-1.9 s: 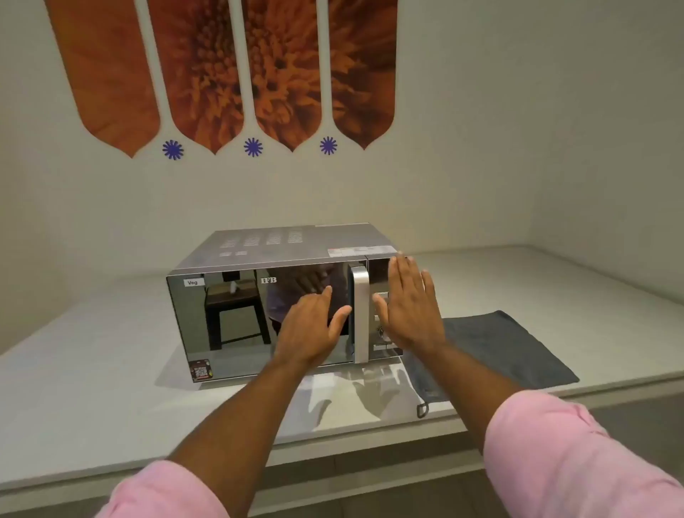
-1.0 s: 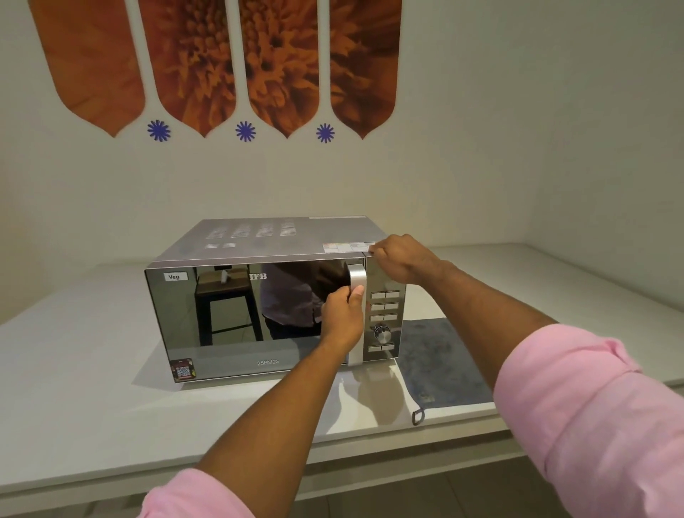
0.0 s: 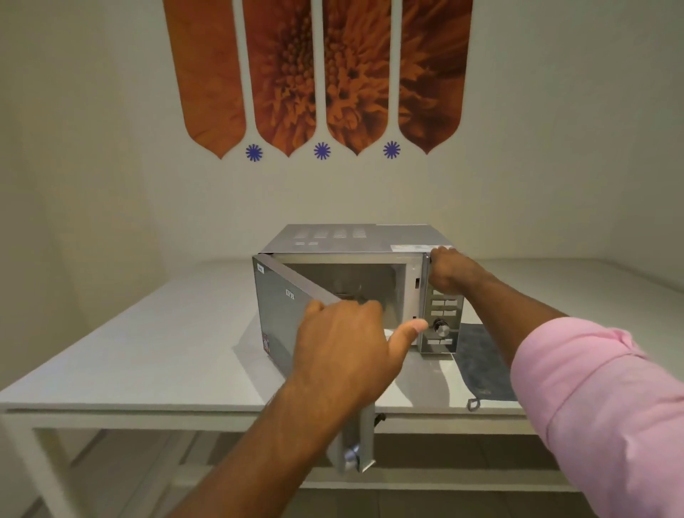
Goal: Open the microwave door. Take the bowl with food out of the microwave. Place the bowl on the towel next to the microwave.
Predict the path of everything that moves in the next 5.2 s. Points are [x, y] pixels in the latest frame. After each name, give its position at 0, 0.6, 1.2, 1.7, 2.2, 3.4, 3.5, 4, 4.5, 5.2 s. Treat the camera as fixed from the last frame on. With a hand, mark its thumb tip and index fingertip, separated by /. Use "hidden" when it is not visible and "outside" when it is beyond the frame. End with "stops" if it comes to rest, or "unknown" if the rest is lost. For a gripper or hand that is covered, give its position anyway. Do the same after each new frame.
mirrored microwave door: [301, 340] [247, 360] [234, 364] stops
glass bowl with orange food: hidden [343, 297] [343, 297] [343, 297] [343, 296] [366, 328] [376, 334] [469, 358] [519, 349] [525, 349]
left hand: [428, 322]/[378, 329] [300, 330]/[250, 359] [370, 310]/[357, 299] [332, 293]/[339, 298] [329, 284]/[327, 287] [355, 337]/[352, 320] [363, 345]/[365, 324] [452, 369]/[451, 340] [504, 354]/[503, 339] [502, 357]/[493, 340]
right hand: [435, 273]/[435, 262] [427, 281]/[434, 257] [379, 310]/[385, 286] [372, 288]/[367, 296] [358, 275]/[355, 279] [386, 319]/[377, 317] [398, 327]/[390, 320] [496, 354]/[497, 345] [542, 346]/[546, 343] [557, 343]/[560, 349]

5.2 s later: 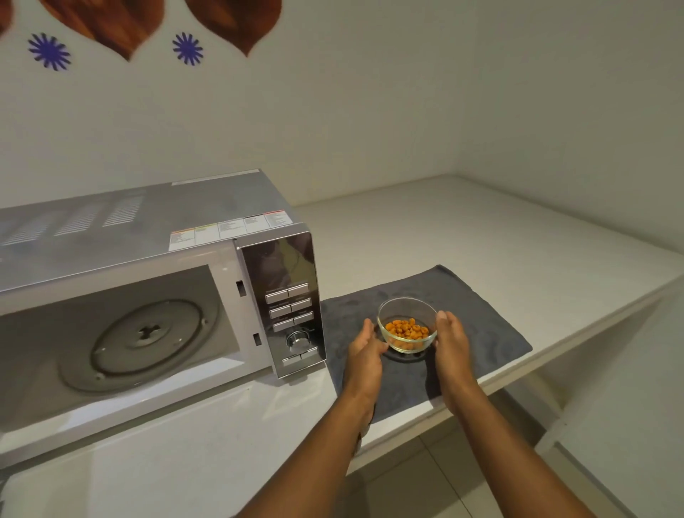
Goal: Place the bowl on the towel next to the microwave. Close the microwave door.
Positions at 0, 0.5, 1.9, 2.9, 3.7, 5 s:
mirrored microwave door: outside outside outside [56, 468] [60, 420] [62, 396]
glass bowl with orange food: [407, 327] [395, 338] [395, 338] [395, 338] [395, 338] hidden
left hand: [383, 350]/[369, 322] [367, 341]/[360, 308] outside outside outside [7, 384]/outside
right hand: [441, 313]/[442, 311] [428, 314]/[453, 286] [218, 275]/[234, 243] [116, 253]/[216, 238] [184, 273]/[241, 274] [231, 257]/[242, 259]

